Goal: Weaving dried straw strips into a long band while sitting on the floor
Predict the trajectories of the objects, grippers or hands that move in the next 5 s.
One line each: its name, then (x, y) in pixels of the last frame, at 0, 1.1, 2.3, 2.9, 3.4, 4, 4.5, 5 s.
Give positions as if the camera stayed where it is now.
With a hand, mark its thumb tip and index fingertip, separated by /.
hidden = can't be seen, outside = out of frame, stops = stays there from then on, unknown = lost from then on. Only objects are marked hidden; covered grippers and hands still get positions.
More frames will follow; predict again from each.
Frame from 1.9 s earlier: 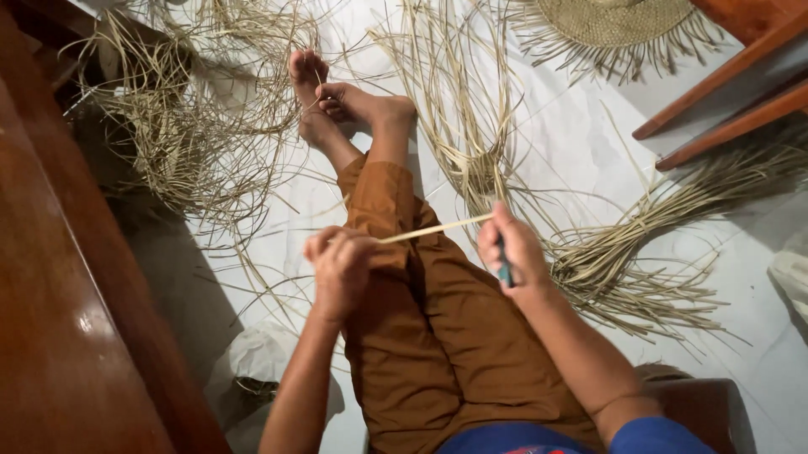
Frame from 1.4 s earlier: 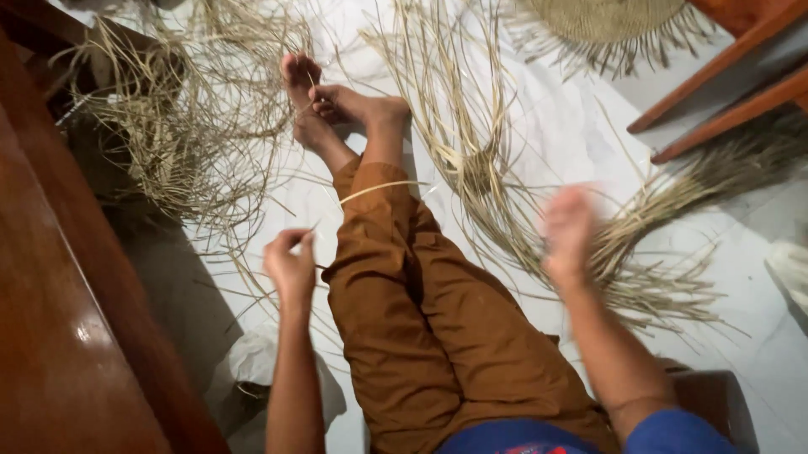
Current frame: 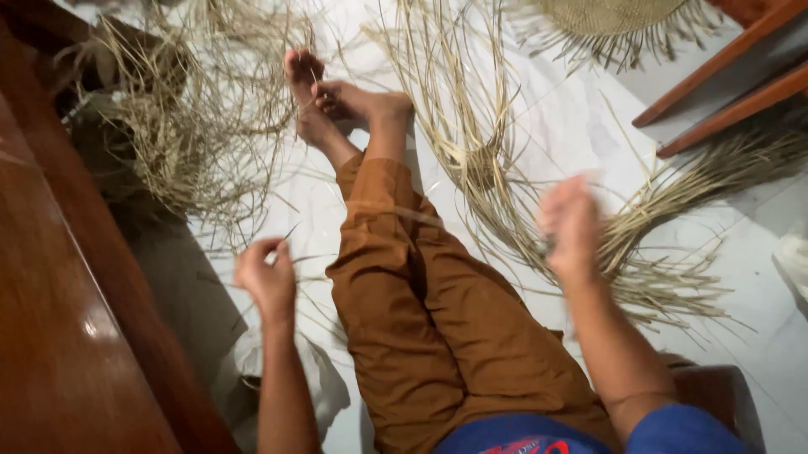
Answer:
teal-handled scissors: (550, 237) (540, 239) (440, 289) (569, 240) (438, 314) (578, 228) (442, 319) (431, 313)
single dried straw strip: (385, 211) (430, 225) (404, 272) (394, 219) (438, 255) (407, 226) (412, 229) (452, 259)
left hand: (284, 246)/(283, 245) (308, 256)/(315, 256) (384, 286)/(382, 281) (272, 267)/(267, 267) (407, 298)/(409, 277) (292, 274)/(292, 270) (371, 265)/(371, 261) (395, 286)/(394, 286)
right hand: (576, 181)/(546, 211) (547, 181)/(537, 217) (424, 250)/(432, 290) (580, 201)/(576, 213) (421, 267)/(425, 297) (582, 168)/(585, 190) (412, 282)/(417, 288) (401, 273)/(404, 288)

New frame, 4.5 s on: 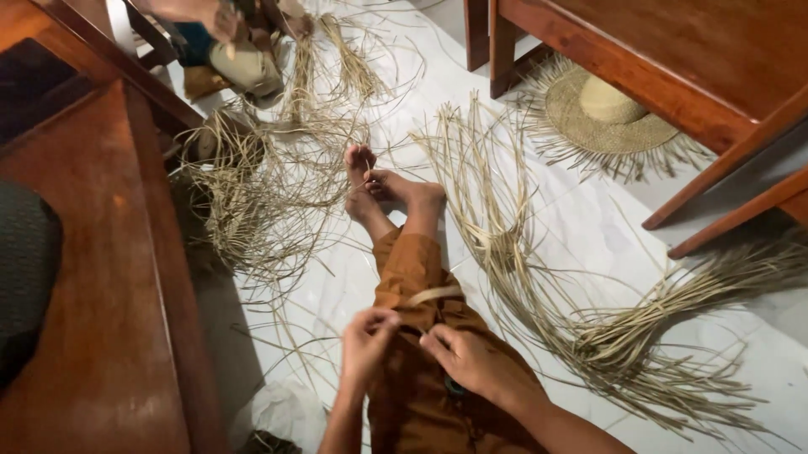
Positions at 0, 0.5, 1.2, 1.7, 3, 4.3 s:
teal-handled scissors: (451, 381) (441, 374) (627, 290) (438, 374) (433, 339) (459, 353)
single dried straw strip: (432, 295) (464, 325) (406, 273) (441, 302) (416, 327) (428, 235)
left hand: (392, 323)/(392, 319) (412, 342)/(411, 342) (282, 331)/(282, 329) (416, 344)/(411, 335) (408, 329)/(413, 329) (425, 334)/(421, 332)
right hand: (427, 341)/(430, 349) (418, 332)/(419, 347) (662, 253)/(638, 276) (411, 326)/(412, 345) (423, 343)/(424, 331) (446, 317)/(445, 341)

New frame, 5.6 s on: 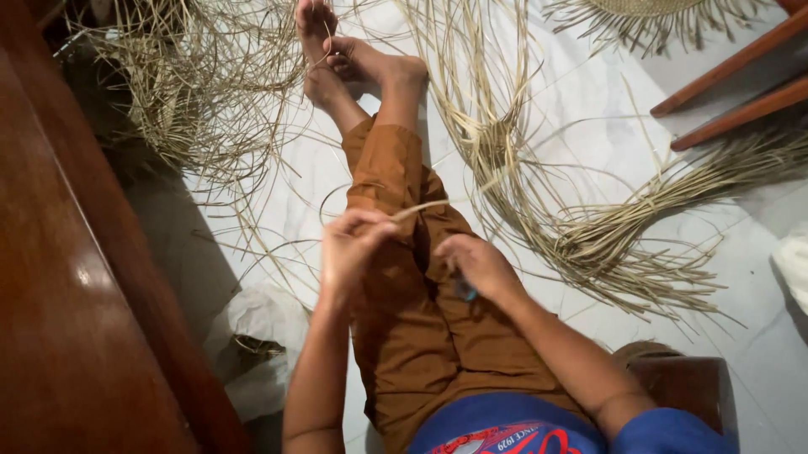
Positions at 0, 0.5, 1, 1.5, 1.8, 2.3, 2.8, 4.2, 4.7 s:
teal-handled scissors: (462, 282) (435, 281) (527, 241) (456, 274) (432, 273) (455, 247) (619, 219) (570, 204) (453, 217)
single dried straw strip: (423, 207) (458, 203) (431, 205) (436, 208) (440, 213) (476, 194) (485, 182) (454, 151) (441, 174)
left hand: (399, 230)/(387, 221) (412, 252)/(408, 242) (326, 241)/(324, 233) (397, 245)/(393, 239) (418, 239)/(417, 232) (382, 222)/(383, 219) (375, 180)/(374, 182) (368, 152)/(365, 154) (429, 166)/(426, 168)
right hand: (457, 243)/(442, 254) (420, 232)/(419, 265) (532, 181)/(535, 212) (440, 280)/(459, 273) (418, 233)/(423, 256) (456, 191)/(448, 229) (653, 173)/(622, 192) (590, 142)/(572, 170) (463, 169)/(438, 201)

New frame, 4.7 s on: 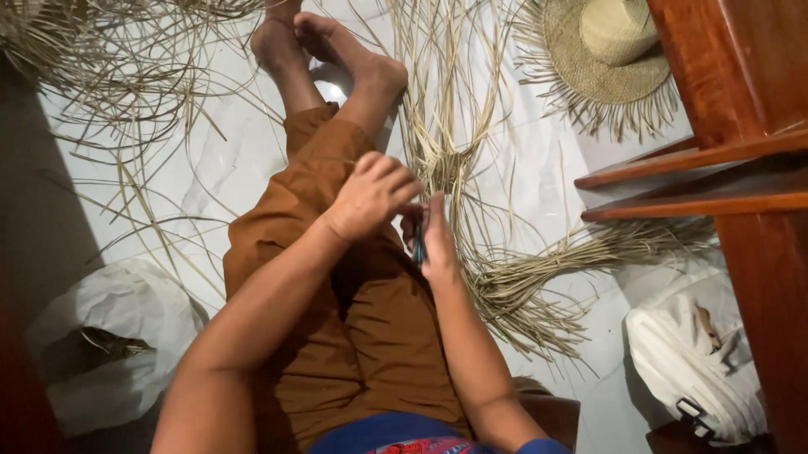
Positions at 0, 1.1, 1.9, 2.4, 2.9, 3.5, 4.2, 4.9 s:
teal-handled scissors: (419, 240) (440, 233) (476, 250) (553, 277) (522, 266) (531, 249) (477, 228) (407, 310)
single dried straw strip: (423, 195) (423, 181) (431, 183) (375, 144) (395, 101) (395, 129) (298, 103) (298, 103)
left hand: (420, 187)/(415, 188) (406, 161)/(413, 154) (366, 153)/(363, 156) (365, 153)/(366, 147) (372, 139)/(372, 134) (391, 142)/(395, 139) (375, 217)/(366, 192) (113, 341)/(110, 342)
right hand: (443, 196)/(405, 217) (462, 191)/(442, 210) (511, 210)/(482, 230) (568, 233)/(554, 247) (517, 233)/(524, 251) (531, 221)/(542, 228) (462, 187)/(470, 187) (233, 349)/(225, 328)

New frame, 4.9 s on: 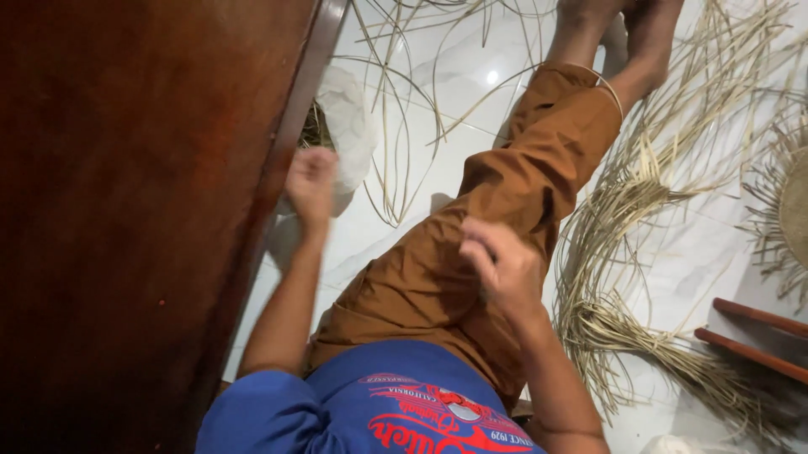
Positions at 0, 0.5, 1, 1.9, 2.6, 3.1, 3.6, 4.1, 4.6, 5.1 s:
teal-handled scissors: (547, 328) (468, 340) stops
single dried straw strip: (609, 88) (609, 88) (629, 116) (727, 265) (635, 180) (598, 347) (568, 377) (551, 228) (608, 282) (693, 450)
left hand: (334, 155)/(331, 155) (326, 137)/(306, 138) (453, 159)/(450, 154) (621, 111)/(645, 105) (425, 43)/(435, 30) (636, 166)/(641, 164) (646, 229)/(664, 219) (491, 106)/(506, 103) (599, 260)/(621, 271) (615, 367)/(634, 359)
right hand: (460, 246)/(464, 226) (520, 294)/(502, 289) (631, 156)/(625, 160) (707, 249)/(717, 237) outside (782, 242)/(774, 232) outside/(799, 263) (678, 367)/(679, 360) (707, 390)/(698, 389) (663, 434)/(660, 432)

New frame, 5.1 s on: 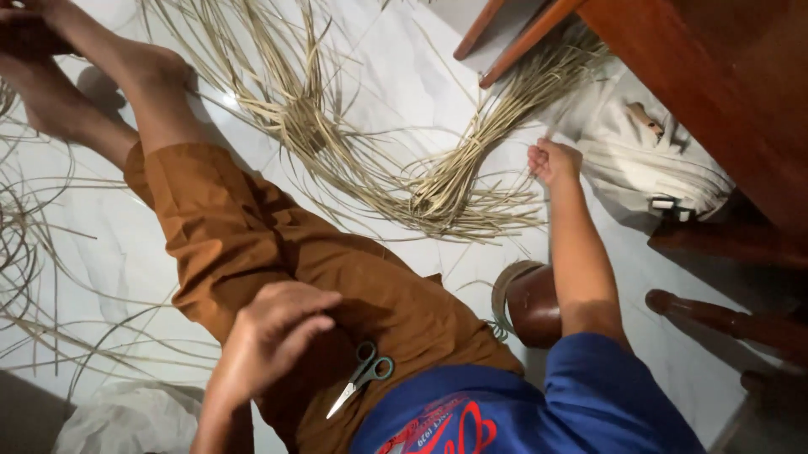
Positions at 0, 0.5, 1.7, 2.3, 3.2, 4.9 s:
single dried straw strip: (555, 124) (483, 102) (488, 76) hidden hidden hidden
tied bundle of dried straw: (499, 116) (499, 116) (492, 103) (476, 101) (478, 109) (445, 142)
left hand: (332, 329)/(334, 299) (280, 280)/(283, 267) (262, 278)/(264, 265) (252, 275)/(257, 262) (325, 226)/(329, 214) (16, 359)/outside
right hand: (541, 139)/(540, 140) (493, 125)/(501, 127) (487, 115)/(490, 116) (437, 150)/(435, 139) (466, 124)/(453, 118) (413, 183)/(396, 154)

